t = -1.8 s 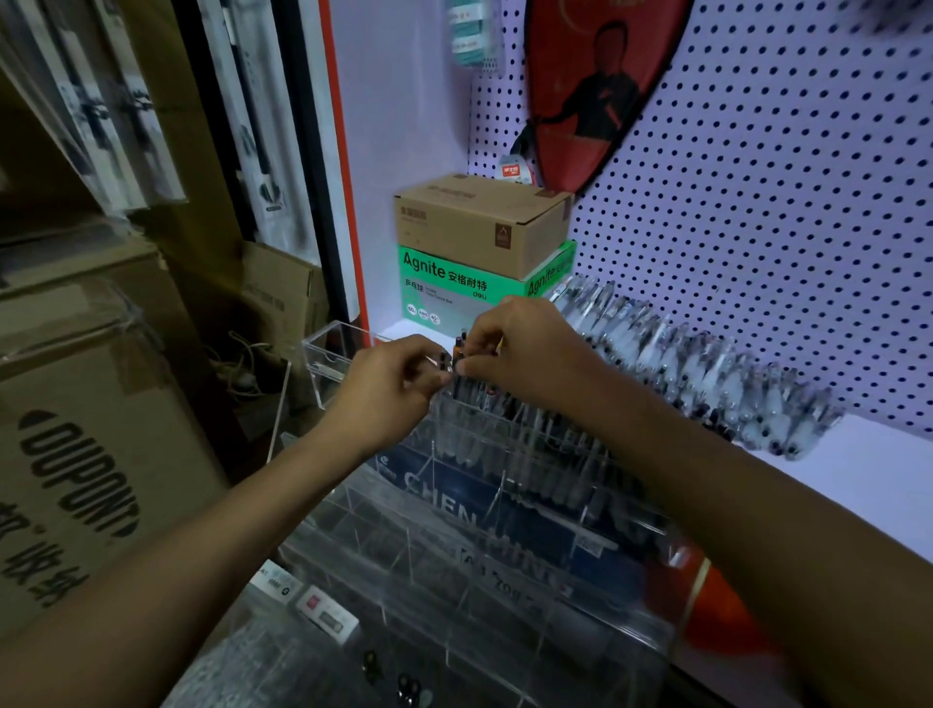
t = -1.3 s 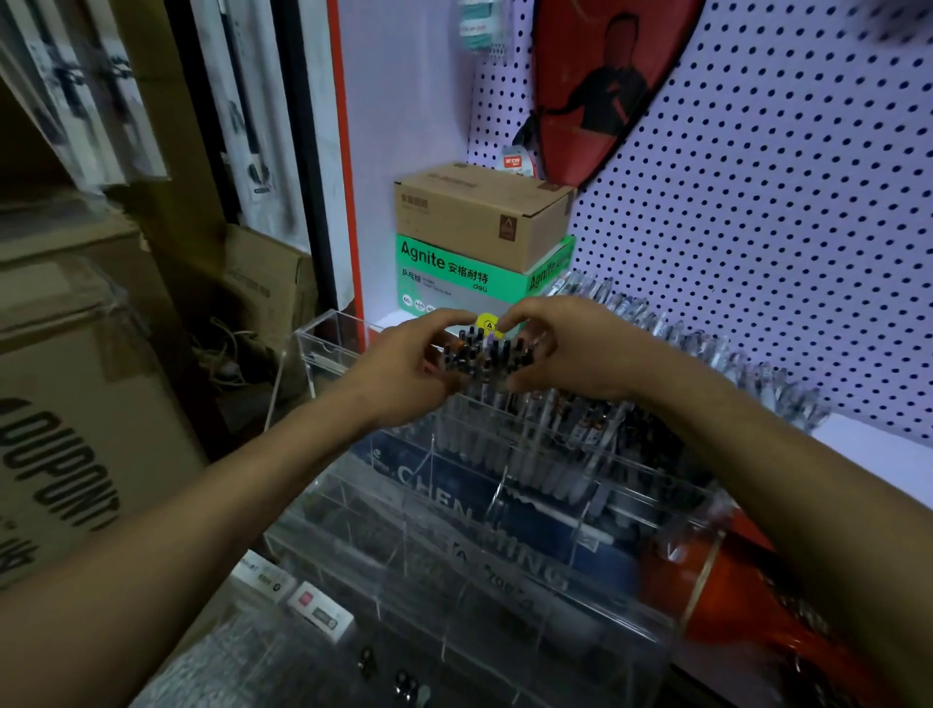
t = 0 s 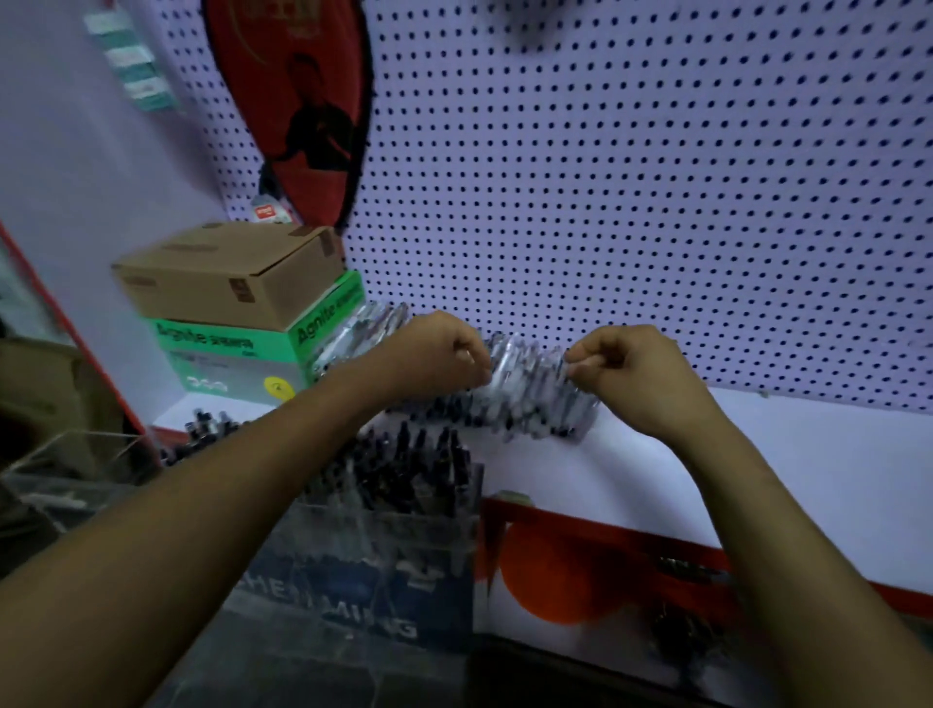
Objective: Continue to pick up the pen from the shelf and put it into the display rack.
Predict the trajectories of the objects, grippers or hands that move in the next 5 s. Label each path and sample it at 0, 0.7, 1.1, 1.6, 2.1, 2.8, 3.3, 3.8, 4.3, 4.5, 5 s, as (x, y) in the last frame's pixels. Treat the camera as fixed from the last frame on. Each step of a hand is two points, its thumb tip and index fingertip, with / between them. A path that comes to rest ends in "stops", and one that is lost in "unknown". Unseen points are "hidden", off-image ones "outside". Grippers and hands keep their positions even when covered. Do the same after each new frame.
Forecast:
clear gel pen: hidden hidden hidden (531, 305) (297, 330) (65, 426) (146, 487) hidden hidden hidden hidden
clear gel pen: hidden hidden (587, 399) (589, 356) (397, 329) (130, 389) (181, 458) hidden hidden hidden hidden
left hand: (486, 367)/(488, 368) (565, 380)/(537, 361) (556, 348)/(543, 349) (530, 311)/(535, 311) (305, 321)/(321, 338) (83, 434)/(85, 441) (142, 460)/(140, 462) (105, 487)/(152, 446) (236, 379)/(265, 374) (345, 356)/(362, 363) (426, 400)/(453, 356)
right hand: (573, 366)/(565, 366) (589, 379)/(603, 414) (582, 383)/(593, 408) (586, 354)/(589, 354) (388, 315)/(398, 330) (118, 396)/(138, 377) (169, 426)/(180, 422) (209, 407)/(208, 416) (331, 360)/(326, 364) (445, 325)/(429, 339) (524, 370)/(523, 382)

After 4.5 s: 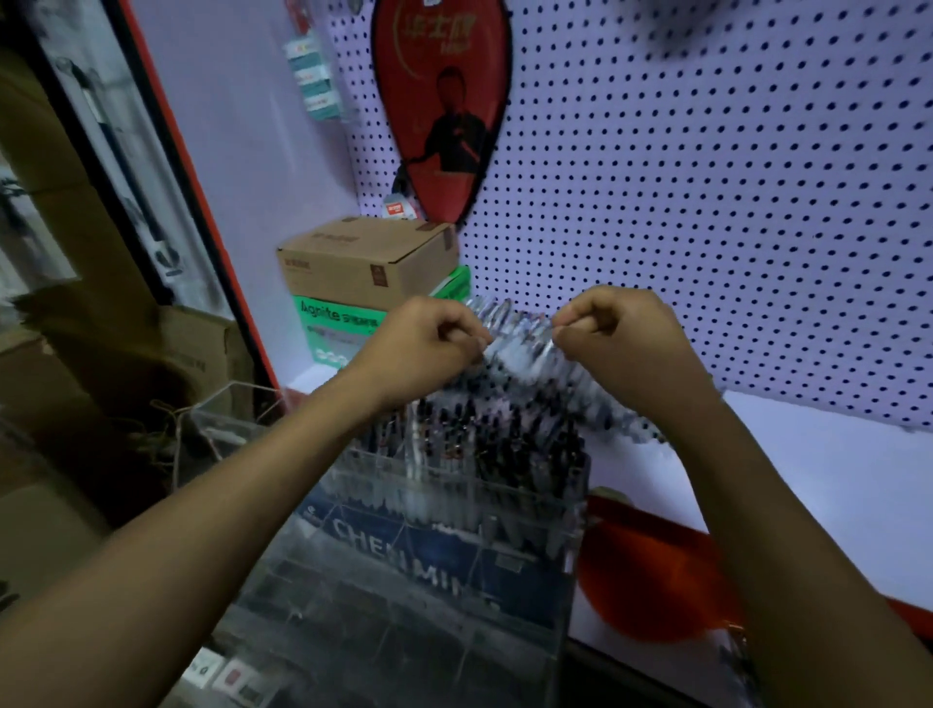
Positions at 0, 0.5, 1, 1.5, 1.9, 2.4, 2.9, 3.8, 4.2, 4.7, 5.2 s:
clear gel pen: hidden hidden (554, 346) (555, 348) (525, 314) (455, 303) (273, 391) (308, 431) hidden hidden hidden
clear gel pen: hidden hidden (608, 373) (614, 368) (623, 353) (545, 323) (413, 319) (331, 410) hidden hidden hidden
left hand: (471, 339)/(487, 346) (528, 391)/(556, 352) (523, 354)/(538, 349) (535, 371)/(545, 366) (509, 319)/(508, 324) (459, 304)/(463, 305) (294, 401)/(300, 403) (293, 420)/(305, 424) (278, 392)/(301, 383) (458, 357)/(472, 354) (513, 362)/(526, 336)
right hand: (570, 317)/(553, 329) (632, 372)/(630, 383) (601, 394)/(612, 371) (632, 341)/(617, 355) (646, 309)/(633, 320) (544, 331)/(542, 339) (381, 339)/(378, 364) (322, 362)/(340, 362) (364, 364)/(367, 366) (534, 337)/(536, 337) (559, 347)/(556, 344)

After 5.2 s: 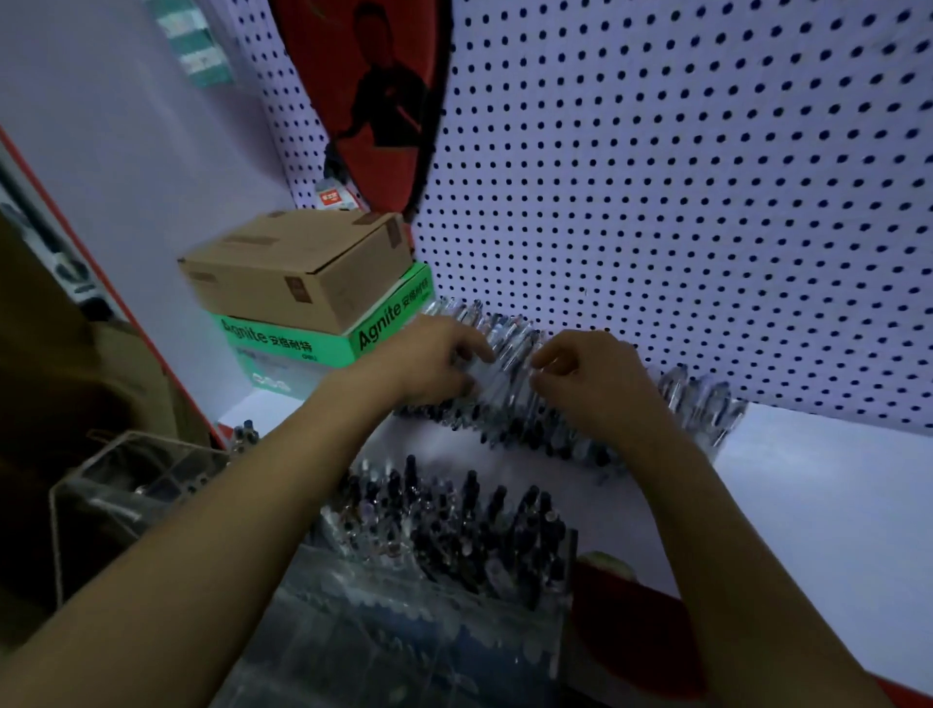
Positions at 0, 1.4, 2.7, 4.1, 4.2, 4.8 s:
clear gel pen: hidden (448, 328) (85, 416) hidden hidden hidden
clear gel pen: hidden (531, 369) (258, 354) hidden hidden hidden
left hand: (477, 387)/(493, 351) (443, 337)/(443, 316) (103, 407)/(121, 414) (160, 508)/(214, 462) (167, 475)/(199, 423) (436, 379)/(455, 355)
right hand: (531, 369)/(529, 364) (546, 318)/(541, 363) (213, 438)/(217, 424) (273, 457)/(243, 448) (298, 456)/(262, 451) (555, 369)/(544, 367)

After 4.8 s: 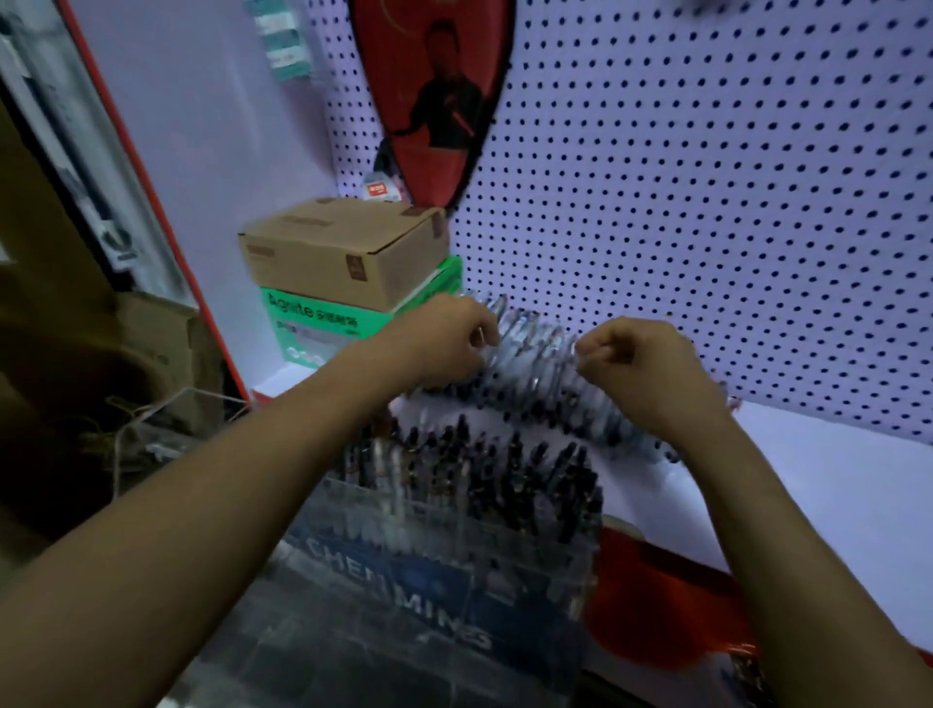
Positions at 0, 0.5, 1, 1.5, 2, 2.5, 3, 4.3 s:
clear gel pen: hidden hidden (500, 320) (493, 282) (362, 390) (127, 390) (89, 408) hidden
clear gel pen: hidden hidden (576, 366) (586, 317) (398, 356) (219, 428) (203, 423) hidden
left hand: (476, 355)/(493, 336) (487, 365)/(522, 344) (504, 310)/(504, 306) (440, 277)/(441, 286) (333, 434)/(362, 402) (141, 399)/(156, 468) (78, 415)/(122, 460) (234, 407)/(245, 397)
right hand: (587, 350)/(576, 349) (555, 384)/(569, 354) (584, 336)/(578, 338) (601, 320)/(589, 318) (421, 373)/(410, 380) (221, 477)/(207, 488) (180, 412)/(172, 464) (344, 382)/(345, 379)

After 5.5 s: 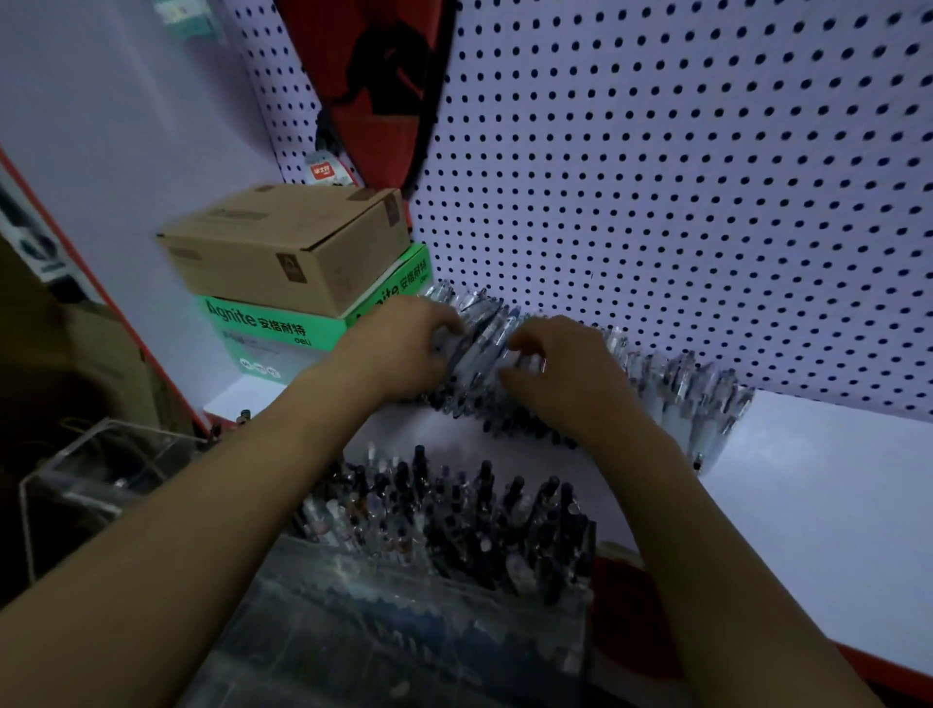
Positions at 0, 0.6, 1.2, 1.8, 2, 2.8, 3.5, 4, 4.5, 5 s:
clear gel pen: hidden (426, 294) (393, 274) (92, 455) (10, 441) (145, 497) (158, 512) hidden hidden hidden
clear gel pen: hidden (498, 343) (493, 281) (220, 349) (191, 339) (183, 413) (189, 461) hidden hidden hidden
left hand: (433, 354)/(465, 326) (419, 296)/(425, 294) (373, 282)/(371, 282) (100, 465)/(129, 418) (22, 440)/(36, 443) (155, 485)/(182, 462) (144, 505)/(170, 487) (259, 408)/(275, 400) (468, 344)/(461, 343) (488, 319)/(469, 311)
right hand: (503, 361)/(511, 348) (518, 319)/(511, 322) (501, 302)/(486, 295) (182, 427)/(227, 362) (160, 399)/(176, 388) (156, 417)/(174, 395) (195, 416)/(188, 424) (368, 375)/(357, 382) (561, 369)/(563, 365) (577, 413)/(585, 365)

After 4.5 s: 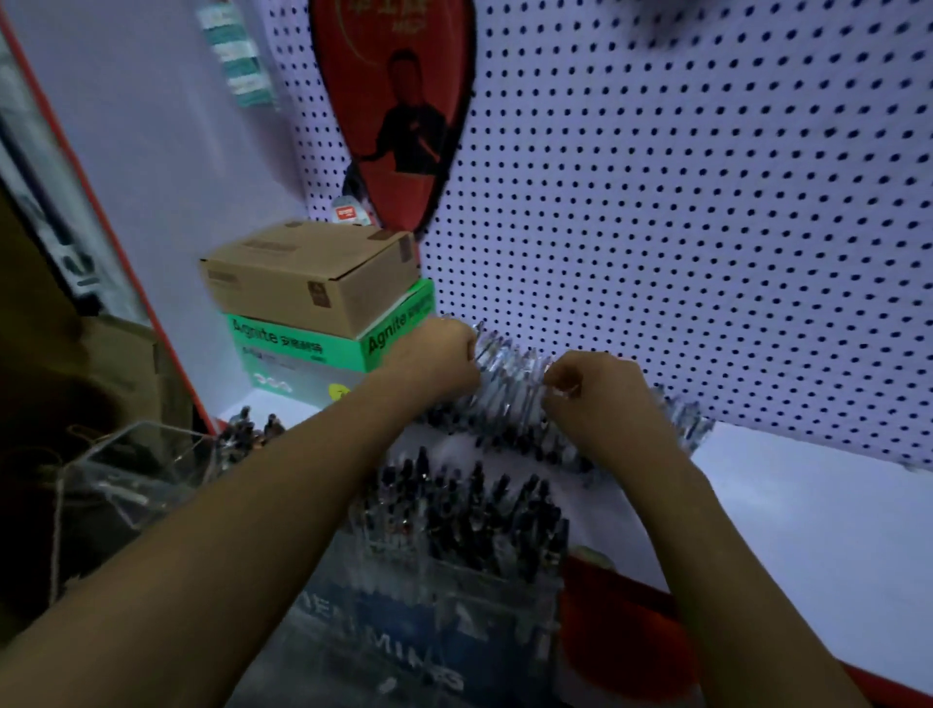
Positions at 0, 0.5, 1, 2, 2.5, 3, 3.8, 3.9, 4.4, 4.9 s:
clear gel pen: hidden hidden (480, 342) (346, 312) (130, 374) (154, 440) (193, 465) (199, 465) hidden hidden
clear gel pen: hidden hidden (575, 410) (479, 343) (296, 354) (200, 414) (221, 443) (219, 451) hidden hidden
left hand: (468, 367)/(462, 366) (487, 346)/(471, 339) (484, 337)/(478, 333) (365, 321)/(362, 324) (138, 417)/(155, 421) (172, 443)/(152, 459) (185, 448)/(187, 458) (187, 449)/(191, 456) (214, 416)/(230, 388) (490, 399)/(493, 381)
right hand: (549, 391)/(550, 388) (562, 431)/(570, 390) (567, 424)/(579, 386) (439, 380)/(452, 376) (256, 364)/(264, 410) (191, 406)/(209, 407) (217, 425)/(231, 418) (216, 416)/(235, 410) (318, 420)/(317, 399) (560, 360)/(558, 354)

